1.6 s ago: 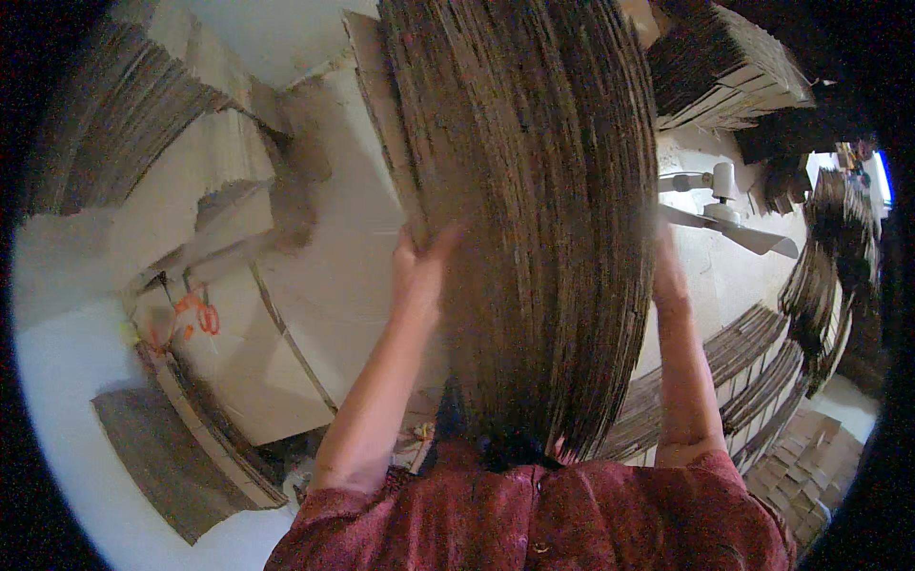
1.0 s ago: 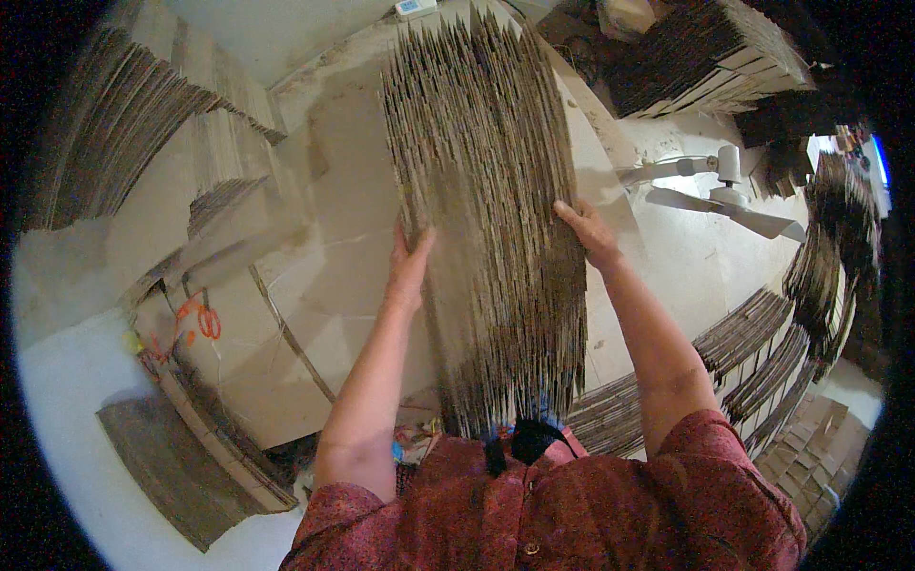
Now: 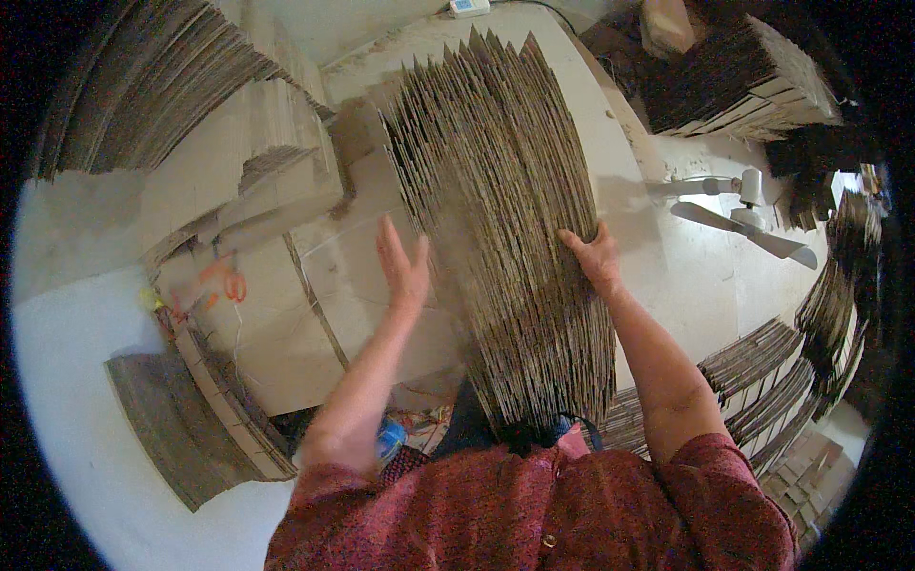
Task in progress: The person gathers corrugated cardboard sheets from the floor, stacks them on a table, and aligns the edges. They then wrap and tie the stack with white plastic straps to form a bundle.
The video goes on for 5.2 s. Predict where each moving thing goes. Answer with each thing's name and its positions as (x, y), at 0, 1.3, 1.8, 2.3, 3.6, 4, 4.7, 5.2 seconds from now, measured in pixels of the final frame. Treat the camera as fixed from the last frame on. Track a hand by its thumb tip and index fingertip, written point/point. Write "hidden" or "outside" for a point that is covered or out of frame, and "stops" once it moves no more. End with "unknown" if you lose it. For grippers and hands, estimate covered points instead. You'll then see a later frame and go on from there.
large stack of corrugated cardboard sheets: (503, 240) (492, 240) (489, 238) (487, 235) stops
left hand: (428, 239)/(387, 218) (414, 177)/(405, 150) (418, 176)/(419, 140) (428, 167)/(414, 137) (451, 149)/(439, 118) (462, 144)/(448, 113) (483, 130)/(460, 105) (475, 133)/(468, 99)

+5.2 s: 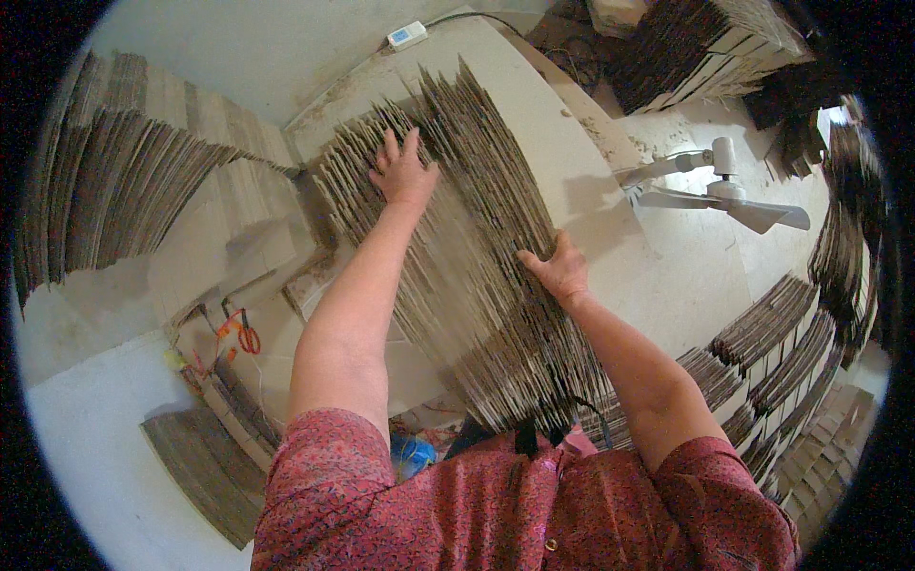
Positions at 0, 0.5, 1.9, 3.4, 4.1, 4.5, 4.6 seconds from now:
thin batch of creased cardboard sheets: hidden hidden (546, 219) (587, 188) stops
left hand: (432, 165)/(418, 134) (455, 154)/(430, 135) (473, 146)/(460, 120) (513, 219)/(501, 186) (519, 217)/(505, 182) stops
right hand: (524, 254)/(555, 239) (522, 254)/(553, 244) (553, 239)/(572, 223) (525, 246)/(523, 240) (547, 248)/(544, 235) (549, 248)/(553, 232) (557, 239)/(561, 223)

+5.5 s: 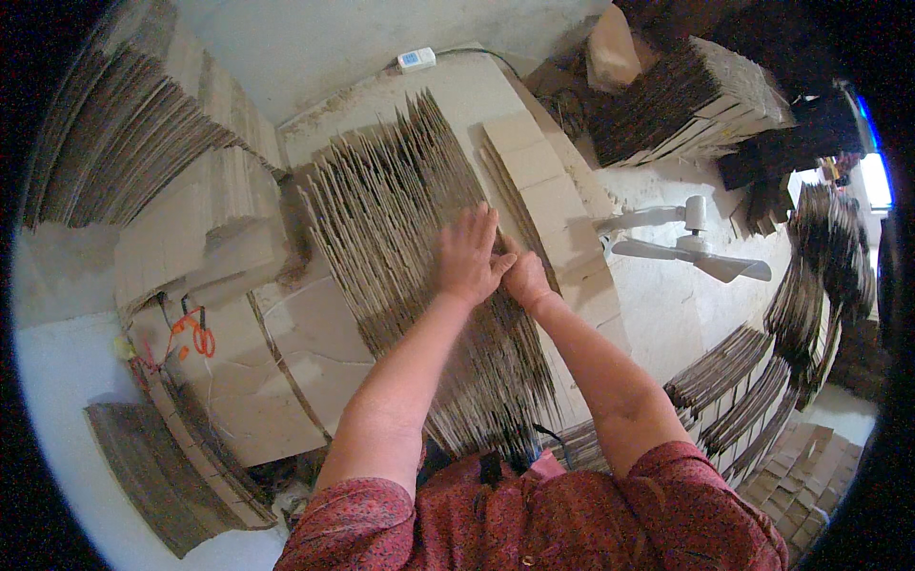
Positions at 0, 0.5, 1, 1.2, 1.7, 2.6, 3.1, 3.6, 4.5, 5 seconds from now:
left hand: (511, 253)/(490, 211) (511, 256)/(488, 211) (514, 257)/(488, 210) (516, 256)/(489, 210) (514, 257)/(488, 210) (514, 259)/(487, 209) (515, 251)/(489, 208) (495, 259)/(473, 219) stops
right hand: (499, 258)/(507, 238) (509, 252)/(523, 219) (512, 273)/(518, 247) (502, 276)/(509, 258) (504, 277)/(526, 245) (516, 272)/(536, 230) (491, 259)/(507, 219) (497, 253)/(524, 213) (497, 300)/(525, 256) (505, 297)/(537, 251)

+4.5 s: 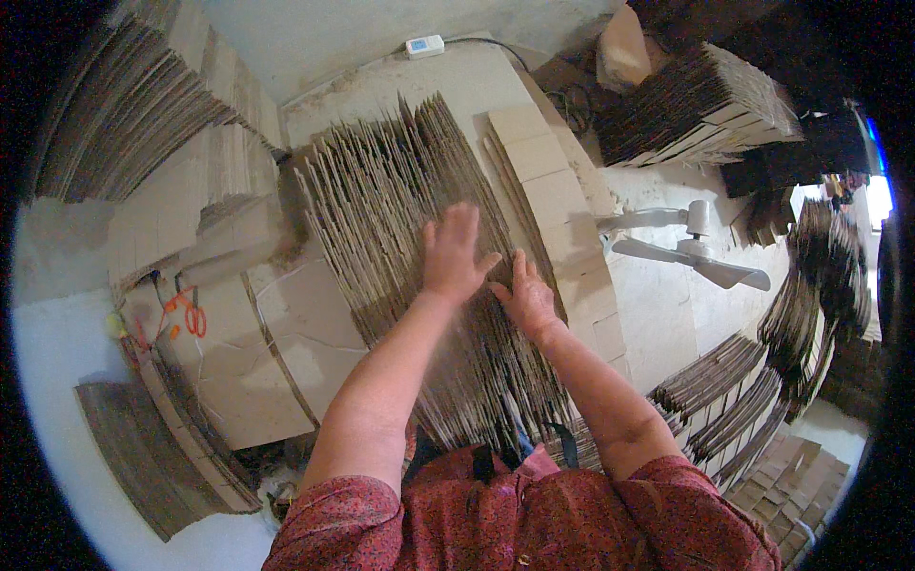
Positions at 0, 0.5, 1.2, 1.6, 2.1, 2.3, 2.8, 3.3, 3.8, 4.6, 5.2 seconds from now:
left hand: (498, 253)/(473, 207) (499, 254)/(474, 208) (499, 252)/(470, 207) (498, 250)/(470, 204) (478, 254)/(460, 217) (473, 253)/(461, 219) (470, 252)/(460, 218) (472, 252)/(461, 219) (481, 252)/(457, 215) (483, 256)/(454, 213) (476, 256)/(452, 221)
right hand: (494, 290)/(525, 247) (502, 288)/(537, 244) (507, 272)/(539, 224) (488, 266)/(517, 220) (490, 264)/(529, 215) (492, 263)/(534, 214) (495, 268)/(533, 212) (492, 289)/(527, 234) (483, 292)/(529, 238) (474, 265)/(507, 221) (475, 270)/(516, 217)

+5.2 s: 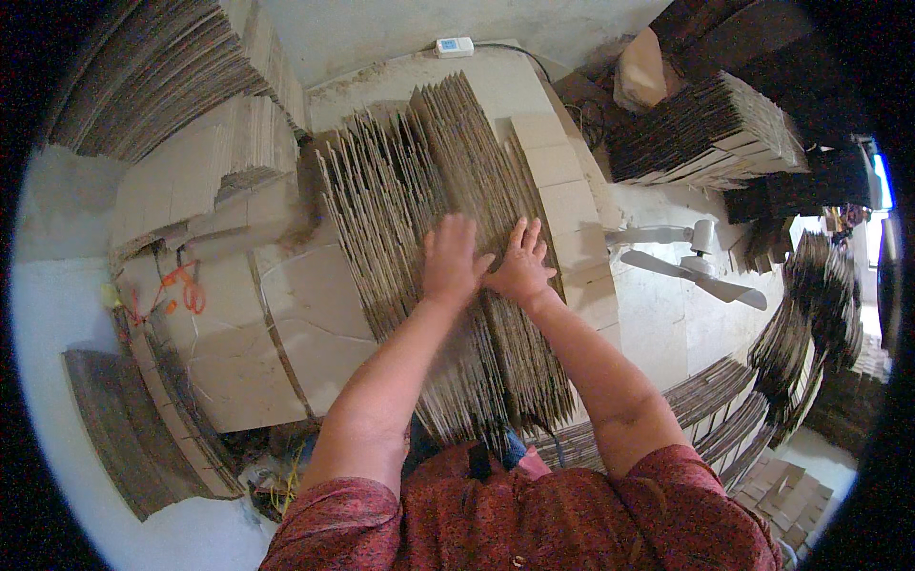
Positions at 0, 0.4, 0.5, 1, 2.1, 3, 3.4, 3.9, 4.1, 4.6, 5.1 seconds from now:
large stack of corrugated cardboard sheets: (449, 261) (456, 260) (456, 263) (441, 271) (470, 276) (473, 277) (466, 279) (466, 278) (472, 273) (464, 276) (461, 282)
left hand: (488, 255)/(469, 218) (492, 257)/(470, 218) (492, 258)/(468, 218) (473, 258)/(440, 219) (427, 302)/(412, 296) (436, 299)/(410, 299) (407, 305)/(387, 304) (411, 277)/(387, 274) (430, 271)/(393, 269) (408, 275)/(374, 262) (396, 288)/(359, 269)
right hand: (487, 269)/(530, 220) (504, 275)/(542, 218) (501, 282)/(538, 226) (472, 300)/(523, 242) (483, 292)/(533, 234) stops

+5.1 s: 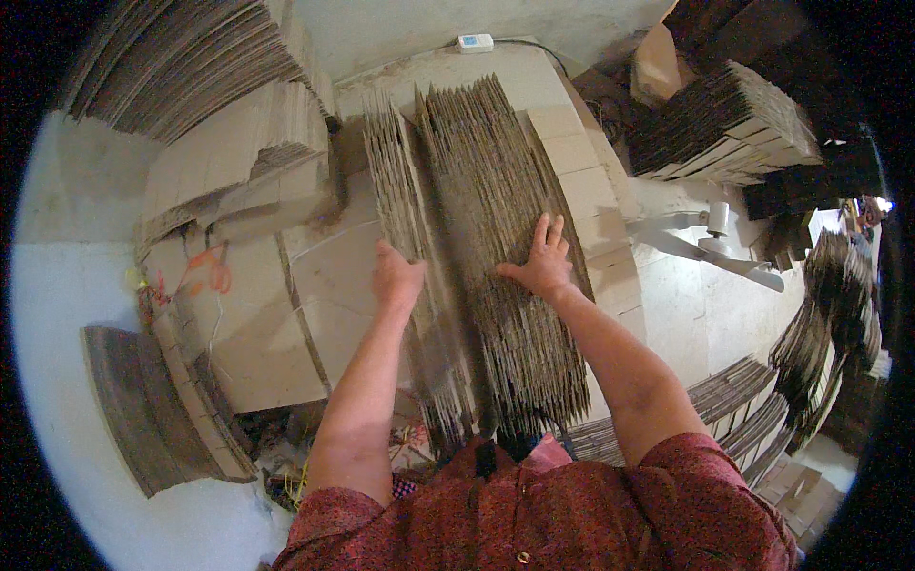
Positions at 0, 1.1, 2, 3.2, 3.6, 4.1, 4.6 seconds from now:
left hand: (421, 264)/(386, 247) (458, 272)/(412, 253) (435, 282)/(396, 262) (431, 285)/(383, 260) (444, 263)/(395, 240) (463, 250)/(407, 231) (444, 253)/(395, 235)

